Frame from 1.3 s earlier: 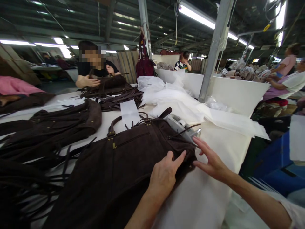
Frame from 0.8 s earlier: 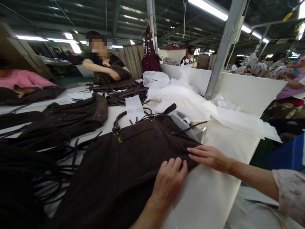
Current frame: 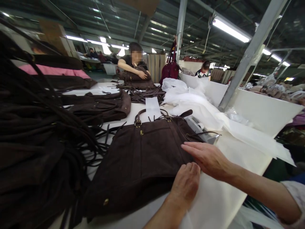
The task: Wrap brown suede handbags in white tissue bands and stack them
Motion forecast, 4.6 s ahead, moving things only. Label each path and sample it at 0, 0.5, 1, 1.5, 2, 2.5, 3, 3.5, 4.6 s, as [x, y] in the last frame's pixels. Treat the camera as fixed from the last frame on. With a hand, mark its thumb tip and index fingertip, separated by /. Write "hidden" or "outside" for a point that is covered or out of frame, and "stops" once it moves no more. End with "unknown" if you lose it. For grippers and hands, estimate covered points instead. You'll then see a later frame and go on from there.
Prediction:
brown suede handbag: [145, 160] [162, 159] [166, 158] [168, 159] [167, 163] [168, 163] [167, 162] [167, 163] [168, 167]
left hand: [196, 175]/[200, 170] [141, 211]/[150, 191] [118, 203]/[112, 179] [102, 220]/[96, 191] [108, 213]/[107, 201] [105, 224]/[103, 201] [133, 226]/[145, 212] [121, 207]/[139, 182] outside/[93, 209]
right hand: [195, 156]/[183, 149] [183, 185]/[173, 160] [182, 181]/[172, 172] [184, 178]/[174, 171] [186, 175]/[177, 170] [188, 179]/[176, 175] [187, 179]/[176, 177] [192, 182]/[178, 184] [193, 187]/[181, 190]

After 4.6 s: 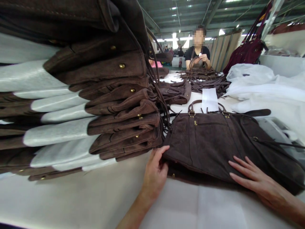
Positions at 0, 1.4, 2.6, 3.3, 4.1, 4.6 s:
brown suede handbag: [222, 149] [212, 141] [204, 136] [201, 135] [203, 138] [221, 151]
left hand: [161, 161]/[167, 147] [224, 165]/[219, 158] [231, 173]/[244, 160] [231, 174]/[244, 163] [229, 179]/[245, 170] [231, 195]/[228, 195]
right hand: [245, 183]/[229, 175] [239, 184]/[222, 176] [290, 158]/[304, 166] [287, 158]/[286, 159] [252, 165]/[251, 145] [188, 145]/[180, 143]

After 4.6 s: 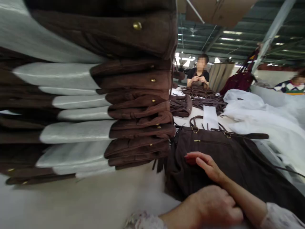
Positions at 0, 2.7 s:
brown suede handbag: [229, 169] [219, 161]
left hand: [239, 219]/[235, 219] [206, 178]/[211, 173]
right hand: [196, 159]/[188, 156] [210, 192]/[208, 165]

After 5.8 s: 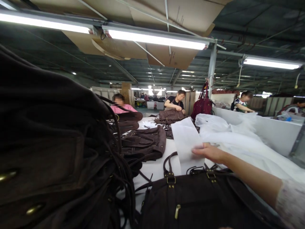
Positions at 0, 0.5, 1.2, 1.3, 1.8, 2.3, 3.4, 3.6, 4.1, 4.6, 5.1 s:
brown suede handbag: [205, 204] [205, 204] [205, 204] [205, 204] [205, 204] [205, 204] [205, 204] [205, 204] outside outside outside
white tissue band: [188, 145] outside outside outside outside outside outside outside hidden hidden outside
right hand: [191, 153]/[190, 157] outside outside unknown

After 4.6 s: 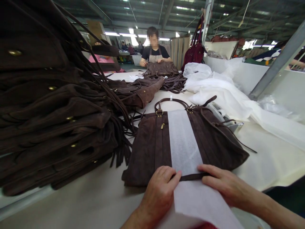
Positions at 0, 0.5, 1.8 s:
left hand: [179, 180]/[183, 175] [178, 180]/[181, 181] [185, 181]/[186, 183]
right hand: [211, 183]/[203, 183] [210, 180]/[209, 184] [218, 183]/[211, 183]

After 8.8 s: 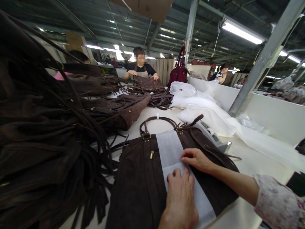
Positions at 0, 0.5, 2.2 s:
right hand: [182, 159]/[183, 161] [180, 151]/[185, 151] [237, 156]/[241, 159]

